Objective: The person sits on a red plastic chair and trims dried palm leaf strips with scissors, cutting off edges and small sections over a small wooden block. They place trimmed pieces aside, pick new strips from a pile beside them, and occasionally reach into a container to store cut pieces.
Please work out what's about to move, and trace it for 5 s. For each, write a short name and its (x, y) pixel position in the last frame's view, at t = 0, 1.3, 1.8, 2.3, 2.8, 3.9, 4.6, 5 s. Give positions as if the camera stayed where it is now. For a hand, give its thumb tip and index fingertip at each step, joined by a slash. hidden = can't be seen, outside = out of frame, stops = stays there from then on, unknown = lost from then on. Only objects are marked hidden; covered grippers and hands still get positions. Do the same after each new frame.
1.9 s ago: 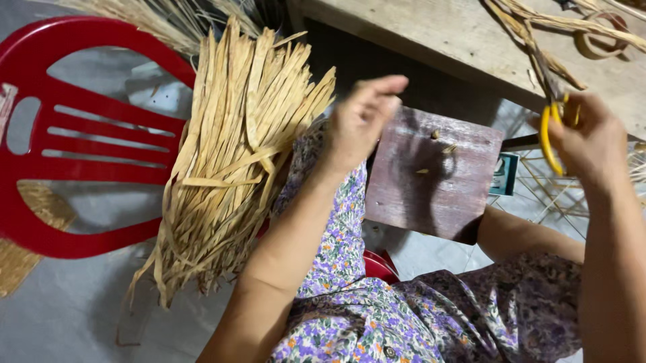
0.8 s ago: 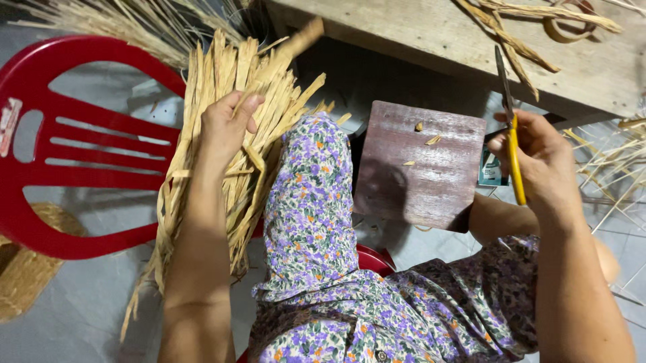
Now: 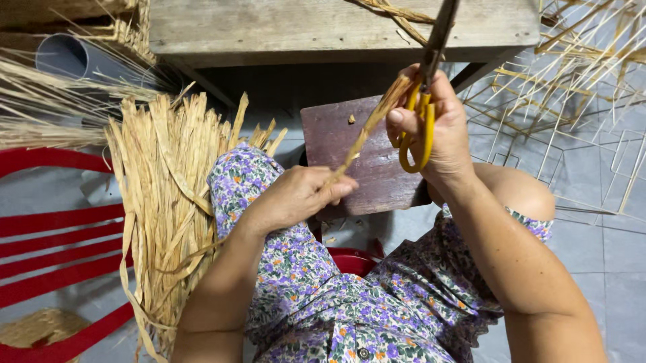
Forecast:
yellow-handled scissors: (424, 93) (396, 116) (369, 112) (368, 111) (363, 113) (549, 66) (448, 101) (412, 93)
dried leaf strip with brown tip: (338, 173) (338, 176) (336, 167) (337, 165) (339, 168) (398, 137) (334, 114) (335, 121)
left hand: (348, 190)/(351, 188) (344, 113)/(352, 104) (335, 105)/(335, 101) (330, 96)/(334, 91) (330, 95)/(333, 94) (361, 130)/(374, 155) (254, 70)/(264, 55) (278, 78)/(282, 66)
right hand: (389, 112)/(404, 76) (364, 135)/(380, 87) (346, 146)/(369, 91) (343, 148)/(368, 93) (339, 147)/(366, 99) (527, 59)/(549, 41) (435, 120)/(436, 96) (405, 121)/(415, 76)

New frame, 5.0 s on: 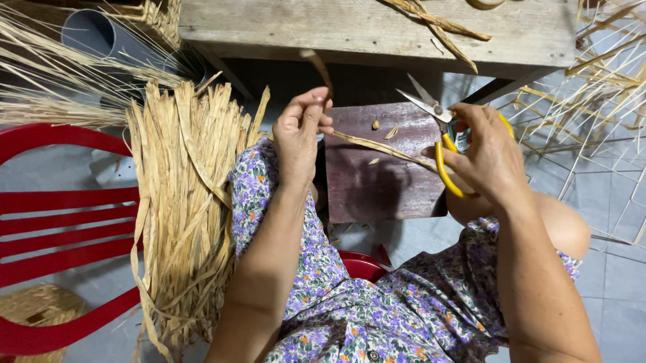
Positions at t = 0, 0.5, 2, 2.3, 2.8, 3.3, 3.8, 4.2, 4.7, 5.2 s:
yellow-handled scissors: (446, 125) (396, 149) hidden (464, 77) (435, 110) (494, 108) (464, 116) (447, 127) (405, 144) (407, 150)
pale dried leaf strip: hidden hidden hidden hidden (212, 120) (398, 166) (379, 194) (374, 199) (360, 193) (359, 201)
left hand: (319, 99)/(324, 88) (352, 119)/(346, 109) (306, 107)/(305, 88) (198, 121)/(173, 120) (217, 94)/(223, 87) (401, 145)/(412, 146) (406, 136)/(410, 131) (395, 128)/(402, 122) (372, 113)/(374, 112) (373, 112)/(373, 117)
right hand: (436, 151)/(451, 110) (387, 168)/(399, 135) unknown

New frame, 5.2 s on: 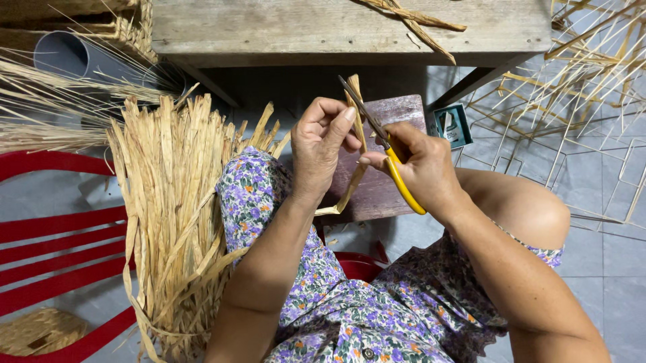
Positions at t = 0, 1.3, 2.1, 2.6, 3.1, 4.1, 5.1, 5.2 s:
yellow-handled scissors: (388, 147) (554, 89) (418, 134) (423, 137) (406, 130) (370, 177) (447, 6) (417, 38)
pale dried leaf strip: (343, 202) (368, 129) (334, 226) (334, 240) (319, 234) (285, 143) (416, 41) hidden
left hand: (349, 113)/(351, 117) (200, 103)/(222, 81) (361, 164)/(375, 137) (361, 177)/(375, 163) (342, 166)/(363, 172) (111, 118)/(146, 85) (240, 174)/(241, 174) (240, 179)/(249, 172)
right hand: (364, 161)/(384, 136) (544, 102)/(559, 81) (414, 153)/(401, 117) (421, 155)/(408, 128) (397, 150)/(393, 121) (364, 181)/(353, 159) (446, 8)/outside (420, 39)/(420, 16)

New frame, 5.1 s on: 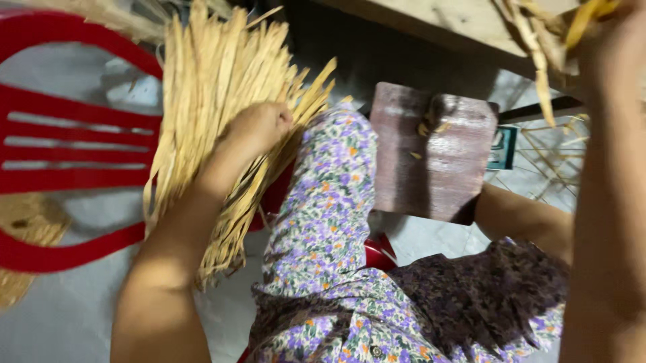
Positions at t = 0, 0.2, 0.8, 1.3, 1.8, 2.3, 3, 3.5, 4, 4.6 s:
yellow-handled scissors: (585, 18) (535, 43) (539, 2) (566, 14) (529, 93) (512, 101) (483, 156) (465, 164) (499, 147) (485, 138)
long dried leaf strip: hidden hidden hidden (256, 123) (157, 114) (82, 149) (447, 202) (426, 185) (443, 196) (435, 208)
left hand: (287, 122)/(288, 122) (283, 127)/(295, 123) (275, 143)/(275, 140) (251, 129)/(256, 113) (160, 115)/(156, 99) (77, 109)/(62, 84) (418, 138)/(430, 117) (430, 53)/(444, 42) (457, 104)/(477, 77) (443, 94)/(446, 69)
right hand: (582, 20)/outside (537, 44)/(552, 18) (542, 10)/outside (551, 13)/outside (503, 111)/(516, 81) (482, 113)/(498, 85) (455, 169)/(467, 136) (437, 174)/(457, 134) (463, 154)/(498, 112) (447, 165)/(494, 118)

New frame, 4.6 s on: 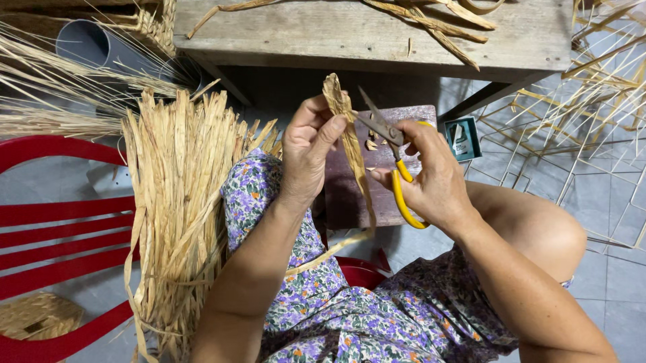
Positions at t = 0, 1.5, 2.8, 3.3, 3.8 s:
yellow-handled scissors: (398, 146) (390, 157) (614, 107) (436, 127) (450, 125)
long dried leaf strip: (371, 220) (378, 233) (375, 143) (311, 195) (326, 184)
left hand: (343, 121)/(342, 99) (352, 125)/(350, 119) (258, 162)/(262, 138) (323, 136)/(336, 137) (344, 176)/(353, 172)
right hand: (374, 178)/(398, 128) (364, 177)/(390, 137) (587, 91)/(592, 88) (417, 151)/(429, 111) (434, 145)/(431, 114)

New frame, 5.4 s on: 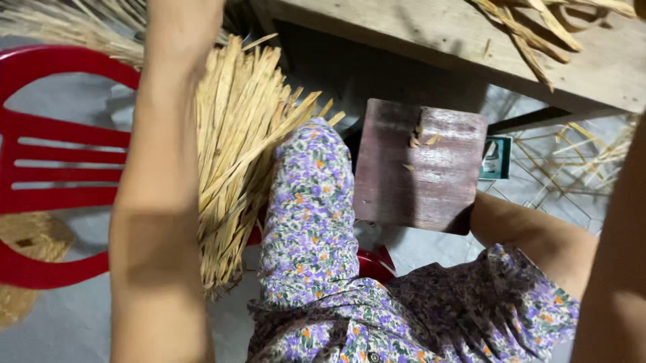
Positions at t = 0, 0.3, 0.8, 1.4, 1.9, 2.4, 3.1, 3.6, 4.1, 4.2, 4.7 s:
yellow-handled scissors: hidden (530, 81) (499, 109) (467, 119) (561, 100) (590, 118) (513, 131) (475, 132) (473, 133) (472, 133) (478, 135)
long curved dried leaf strip: hidden hidden (251, 110) (164, 158) (385, 189) (403, 200) (412, 221) (398, 215) (402, 222) stops
left hand: outside (262, 147)/(252, 136) (264, 109)/(265, 113) (179, 139)/(173, 132) (385, 194)/(394, 181) (395, 200)/(398, 189) (470, 104)/(462, 97) (442, 102)/(438, 90) (441, 102)/(437, 99) (440, 103)/(436, 99) (445, 99)/(440, 94)
right hand: (584, 12)/outside (522, 102)/(523, 68) (474, 117)/(488, 95) (444, 130)/(454, 106) (525, 117)/(544, 84) (538, 142)/(560, 96) (469, 141)/(503, 101) (441, 158)/(486, 110) (437, 161)/(482, 113) (434, 163)/(482, 117) (442, 152)/(466, 118)

